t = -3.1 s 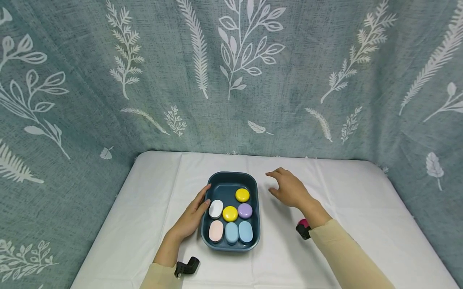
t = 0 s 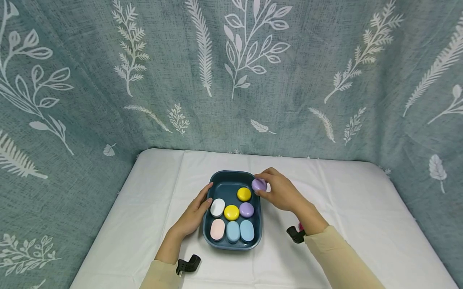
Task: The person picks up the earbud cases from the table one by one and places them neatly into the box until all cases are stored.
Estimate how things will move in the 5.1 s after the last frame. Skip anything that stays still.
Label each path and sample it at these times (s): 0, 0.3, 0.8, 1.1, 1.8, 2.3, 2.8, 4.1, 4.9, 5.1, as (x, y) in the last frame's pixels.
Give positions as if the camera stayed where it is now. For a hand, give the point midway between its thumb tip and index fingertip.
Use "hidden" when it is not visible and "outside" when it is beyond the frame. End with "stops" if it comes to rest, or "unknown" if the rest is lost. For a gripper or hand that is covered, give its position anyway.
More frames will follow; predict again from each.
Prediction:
round purple earbud case: (259, 185) (252, 186) (243, 189) (240, 190) (233, 195) stops
right hand: (259, 183) (253, 184) (244, 187) (242, 189) (235, 193) (233, 195) (233, 195) (244, 189) (266, 192) (272, 196)

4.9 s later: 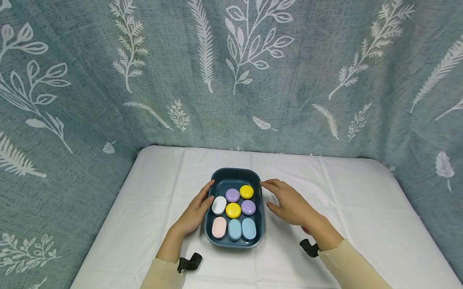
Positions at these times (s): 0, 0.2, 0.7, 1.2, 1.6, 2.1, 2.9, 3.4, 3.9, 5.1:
round crimson earbud case: (311, 225) (311, 225) (311, 225) (311, 225) (310, 223) (309, 224) (297, 216) (285, 207) (267, 195) (235, 184)
right hand: (268, 191) (275, 194) (289, 205) (300, 215) (305, 221) (306, 223) (295, 213) (285, 205) (269, 193) (237, 183)

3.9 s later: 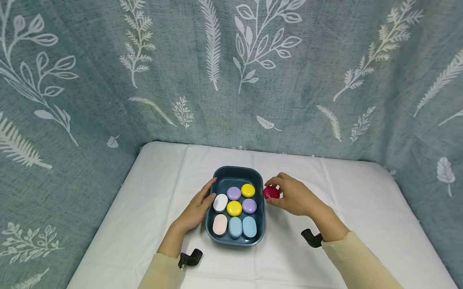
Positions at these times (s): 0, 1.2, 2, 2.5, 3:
round crimson earbud case: (271, 193) (239, 182) (226, 180) (223, 182) (222, 184)
right hand: (271, 192) (240, 181) (228, 178) (226, 180) (225, 183)

